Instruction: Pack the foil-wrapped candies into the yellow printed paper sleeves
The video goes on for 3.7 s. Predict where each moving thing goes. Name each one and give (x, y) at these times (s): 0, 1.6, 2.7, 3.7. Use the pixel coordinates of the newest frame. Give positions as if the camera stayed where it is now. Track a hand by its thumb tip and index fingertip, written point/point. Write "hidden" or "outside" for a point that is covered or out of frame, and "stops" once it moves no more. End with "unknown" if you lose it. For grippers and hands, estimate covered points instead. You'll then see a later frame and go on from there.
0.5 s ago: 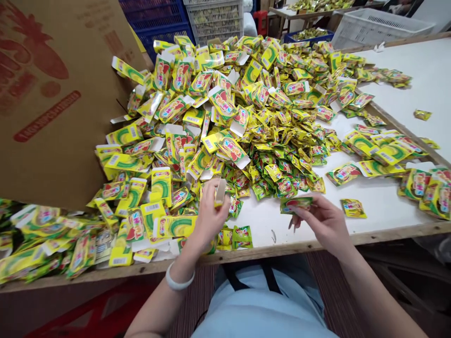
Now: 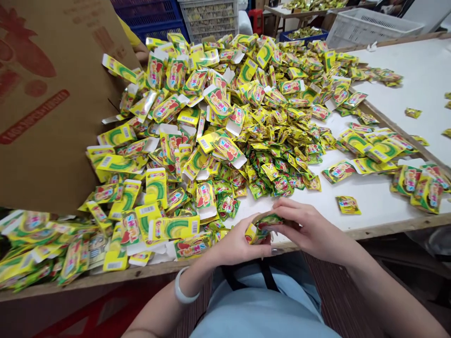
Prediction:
yellow printed paper sleeve: (255, 232) (435, 180) stops
yellow foil candy: (347, 205) hidden (283, 213) (280, 221)
yellow printed paper sleeve: (206, 199) (206, 199) hidden (258, 231)
left hand: (280, 251)/(275, 228) (245, 201)/(245, 198) (213, 205)/(232, 195) (278, 251)/(272, 236)

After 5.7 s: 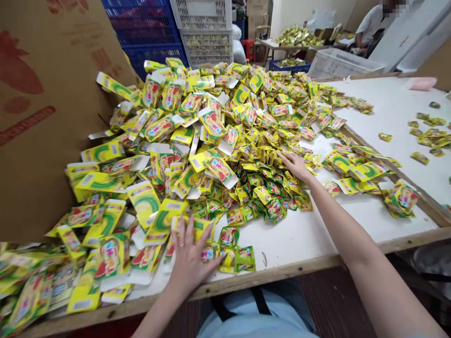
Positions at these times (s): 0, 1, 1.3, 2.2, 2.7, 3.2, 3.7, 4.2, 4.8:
yellow printed paper sleeve: (192, 227) (209, 222) (209, 222) (209, 222) (209, 222) (213, 223) (244, 242) (241, 270) (260, 309)
small bunch of foil candies: hidden (299, 217) (272, 248) (266, 242) (259, 250) (269, 251) (254, 268) (255, 248) hidden
yellow printed paper sleeve: (166, 219) (170, 241) stops
left hand: (217, 255)/(212, 226) (273, 253)/(283, 247) (253, 242)/(255, 244) (244, 236)/(240, 226) (251, 253)/(249, 243) (200, 226)/(218, 212) (228, 257)/(228, 228) (262, 282)/(258, 268) outside/(269, 337)

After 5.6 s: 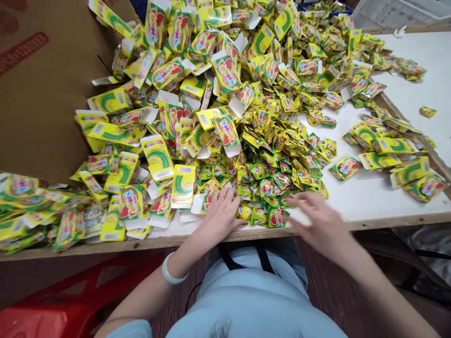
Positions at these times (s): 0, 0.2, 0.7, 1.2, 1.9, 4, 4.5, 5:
yellow printed paper sleeve: (207, 202) (207, 202) (207, 202) (214, 211) (225, 210) (382, 181) stops
small bunch of foil candies: (259, 216) (253, 215) (249, 212) (251, 223) (278, 213) hidden hidden hidden
small bunch of foil candies: hidden hidden hidden hidden hidden (236, 196) (230, 203) (242, 214)
left hand: (242, 220)/(239, 204) (244, 219)/(240, 210) (239, 209)/(241, 218) (221, 215)/(219, 211) (238, 209)/(245, 196) (208, 199)/(218, 187) (216, 201)/(225, 200) (217, 204)/(224, 192)
right hand: (296, 216)/(289, 202) (258, 219)/(259, 210) (257, 215)/(262, 211) (249, 230)/(248, 224) (273, 216)/(273, 213) unknown

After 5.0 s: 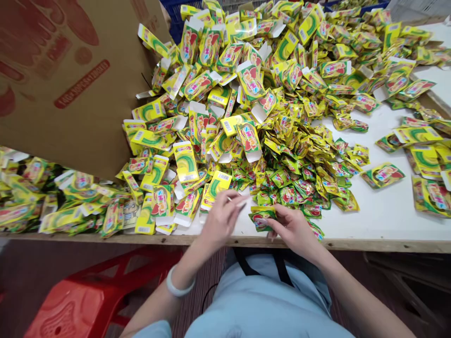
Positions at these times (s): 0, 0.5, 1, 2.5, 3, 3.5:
yellow printed paper sleeve: (216, 190) (228, 182) (269, 200) (280, 244) outside outside
small bunch of foil candies: (263, 218) (297, 224) (274, 218) hidden hidden hidden
yellow foil candy: hidden hidden hidden (349, 198) (349, 198) (338, 197)
left hand: (239, 206)/(246, 194) (225, 197)/(224, 176) (235, 206)/(239, 182) (297, 277)/(299, 237) (239, 202)/(234, 191) (237, 216)/(236, 199)
right hand: (261, 221)/(264, 220) (298, 228)/(291, 223) (275, 221)/(268, 214) (290, 262)/(277, 266) unknown

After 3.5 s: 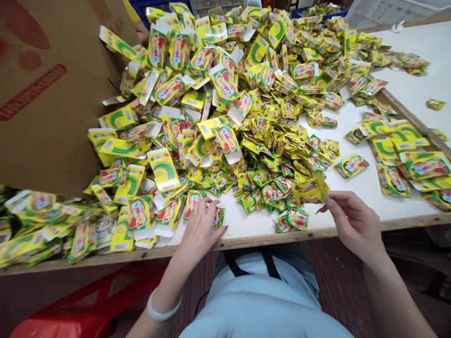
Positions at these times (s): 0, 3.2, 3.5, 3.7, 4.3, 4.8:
yellow printed paper sleeve: (194, 205) (264, 250) (324, 192) (358, 159) stops
small bunch of foil candies: hidden hidden hidden hidden (243, 199) (245, 217)
left hand: (221, 221)/(219, 203) (282, 273)/(280, 246) (270, 228)/(265, 200) (236, 183)/(233, 181) (231, 203)/(227, 211) (240, 216)/(235, 225)
right hand: (327, 202)/(324, 196) (285, 250)/(271, 257) unknown

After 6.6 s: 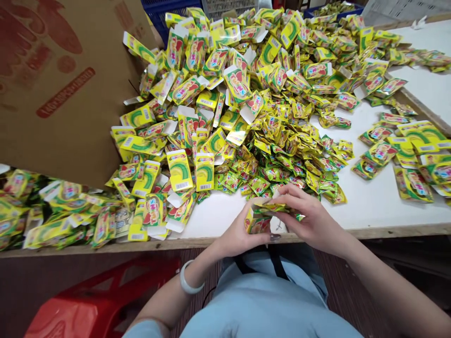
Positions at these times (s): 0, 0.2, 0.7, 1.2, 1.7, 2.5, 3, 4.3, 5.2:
small bunch of foil candies: (276, 207) (271, 224) hidden hidden hidden hidden hidden hidden hidden
yellow printed paper sleeve: (257, 218) (261, 228) (271, 229) (316, 212) (367, 193) stops
small bunch of foil candies: hidden hidden hidden hidden (255, 187) (268, 213) (289, 191) hidden hidden
yellow printed paper sleeve: (204, 172) (204, 172) (204, 172) (204, 172) (204, 172) (202, 169) hidden (435, 167) (435, 167)
left hand: (279, 240)/(272, 211) (279, 242)/(273, 205) (288, 250)/(283, 205) (250, 168)/(245, 166) (247, 185)/(240, 192) (227, 181)/(211, 168) unknown
right hand: (275, 212)/(265, 211) (282, 227)/(266, 229) (284, 241)/(272, 244) (298, 183)/(293, 171) (273, 188)/(270, 186) (274, 218)/(266, 217) (283, 201)/(283, 191) (293, 192)/(281, 176) (267, 212)/(260, 193)

